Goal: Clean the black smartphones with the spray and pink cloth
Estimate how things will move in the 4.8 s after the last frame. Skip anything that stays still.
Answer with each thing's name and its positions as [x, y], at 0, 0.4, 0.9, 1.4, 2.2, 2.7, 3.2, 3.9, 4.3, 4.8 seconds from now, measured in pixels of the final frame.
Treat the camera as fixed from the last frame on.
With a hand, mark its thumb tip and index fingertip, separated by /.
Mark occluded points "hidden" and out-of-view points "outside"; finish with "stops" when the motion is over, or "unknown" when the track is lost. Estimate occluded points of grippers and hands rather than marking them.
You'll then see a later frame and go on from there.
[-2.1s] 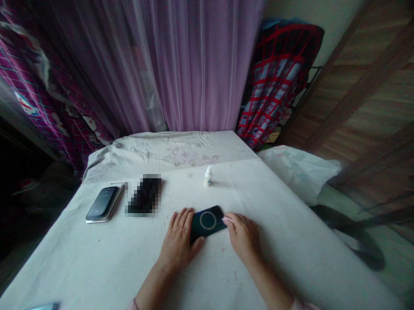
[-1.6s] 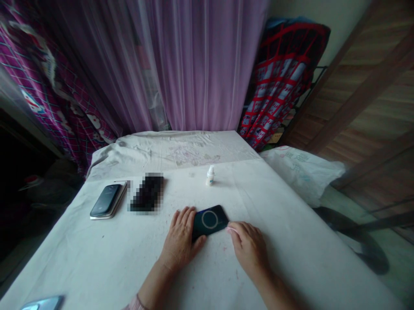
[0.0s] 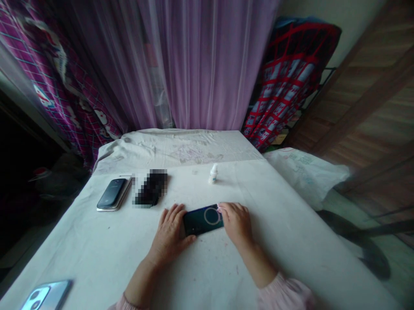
dark smartphone with ring on back: [204, 220] [199, 223] [208, 219] [208, 220] [207, 218] [207, 216] [206, 217] [205, 220] [217, 217] [206, 217]
pink cloth: [220, 209] [197, 212] [226, 208] [233, 226] [235, 233] [203, 236] [222, 206] [212, 208] [187, 208] [201, 230]
left hand: [193, 236]/[187, 214] [194, 236]/[188, 214] [194, 235]/[189, 213] [194, 234]/[190, 211] [195, 234]/[189, 215] [197, 233]/[190, 214] [194, 233]/[190, 212] [192, 233]/[192, 209] [190, 232]/[184, 202] [191, 232]/[185, 200]
right hand: [221, 208]/[217, 208] [197, 210]/[195, 212] [228, 206]/[224, 207] [237, 227]/[232, 227] [238, 225]/[233, 224] [205, 234]/[202, 237] [225, 204]/[220, 204] [214, 207]/[211, 210] [190, 213]/[187, 215] [207, 229]/[201, 232]

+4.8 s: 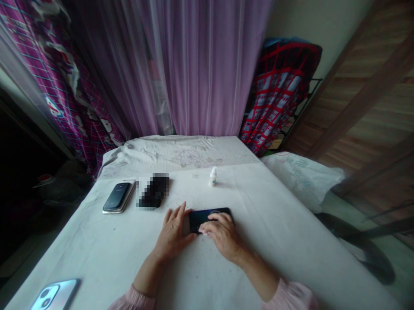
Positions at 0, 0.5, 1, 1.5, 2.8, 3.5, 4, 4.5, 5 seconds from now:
dark smartphone with ring on back: [207, 218] [207, 221] [214, 212] [212, 221] [227, 219] [263, 181] [255, 179] [257, 182] [257, 182]
pink cloth: [202, 230] [213, 218] [223, 215] [234, 212] [231, 244] hidden hidden [255, 223] [257, 221]
left hand: [193, 233]/[187, 202] [193, 233]/[191, 207] [197, 222]/[196, 214] [191, 217]/[192, 219] [219, 235]/[209, 223] [213, 231]/[214, 217] [206, 227]/[209, 216] [159, 202]/[142, 193] [153, 202]/[145, 193]
right hand: [208, 230]/[203, 232] [218, 222]/[211, 220] [237, 209]/[231, 204] [234, 205]/[229, 202] [224, 217]/[218, 223] [256, 189]/[269, 183] [252, 180]/[263, 183] [249, 205]/[239, 204] [251, 203]/[242, 201]

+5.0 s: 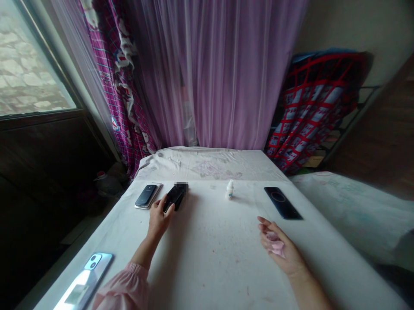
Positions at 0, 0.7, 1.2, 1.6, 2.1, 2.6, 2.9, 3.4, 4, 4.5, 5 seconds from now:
plain black smartphone: [174, 196] [227, 245] [219, 234] [227, 241] stops
pink cloth: [276, 245] [269, 230] [262, 233] [255, 225] [251, 224] [214, 216] [209, 207] [208, 204] [208, 201] stops
small white spray bottle: [230, 190] [230, 190] [230, 190] [230, 190] [230, 190] [230, 190] [233, 187] [234, 194] [228, 208] [229, 206] [231, 211]
left hand: [173, 204]/[168, 195] [216, 236]/[217, 242] [211, 247]/[204, 224] [216, 258]/[212, 228] [219, 260]/[212, 229] [215, 218]/[213, 216] [210, 205]/[208, 208] [209, 203]/[209, 207] [210, 200]/[211, 203] stops
right hand: [269, 223]/[260, 220] [266, 225]/[265, 217] [263, 224]/[255, 217] [255, 221]/[259, 221] [251, 225]/[254, 225] [216, 212]/[216, 214] [228, 191]/[239, 181] [231, 193]/[240, 180] [225, 204]/[227, 191] [225, 204]/[231, 190] [230, 203]/[230, 196]

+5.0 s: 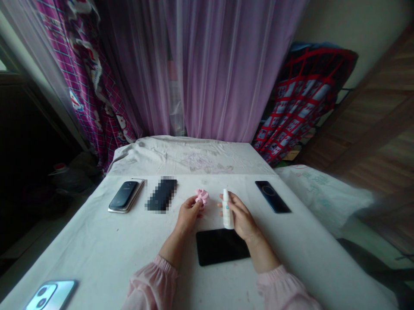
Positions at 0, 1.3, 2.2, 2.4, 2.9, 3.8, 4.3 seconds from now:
small white spray bottle: [227, 210] [230, 208] [236, 205] [233, 208] [234, 200] [233, 189] [235, 189]
right hand: [227, 201]/[225, 193] [231, 194]/[228, 187] [232, 194]/[235, 186] [229, 199]/[228, 190] [232, 195]/[233, 183] [230, 185]/[238, 171] [227, 189]/[241, 176]

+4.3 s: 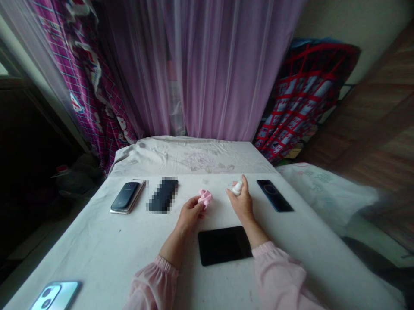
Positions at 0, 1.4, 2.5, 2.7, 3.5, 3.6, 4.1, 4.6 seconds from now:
plain black smartphone: [225, 245] [220, 244] [214, 244] [220, 243] [218, 243] [221, 240] [222, 239] [219, 238]
pink cloth: [205, 198] [237, 228] [214, 231] [238, 224] [226, 237] [214, 245] [219, 247] [241, 239]
left hand: [208, 202]/[205, 199] [209, 265]/[204, 231] [206, 261]/[204, 230] [206, 260]/[204, 230] [208, 260]/[204, 229] [208, 260]/[203, 230] [208, 257]/[203, 229] [208, 256]/[204, 227]
right hand: [228, 189]/[242, 176] [245, 231]/[233, 223] [220, 232]/[212, 229] [242, 226]/[233, 223] [231, 241]/[221, 234] [219, 248]/[210, 243] [226, 251]/[217, 243] [248, 245]/[238, 236]

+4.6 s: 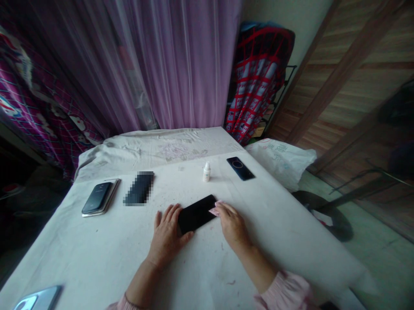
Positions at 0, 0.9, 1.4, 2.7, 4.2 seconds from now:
pink cloth: [215, 209] [209, 204] [214, 213] [216, 213] [204, 204]
left hand: [189, 230]/[183, 209] [201, 222]/[193, 201] stops
right hand: [220, 212]/[212, 207] [213, 204]/[206, 204] [220, 215]/[211, 208] [221, 214]/[213, 207] [209, 202]/[203, 203]

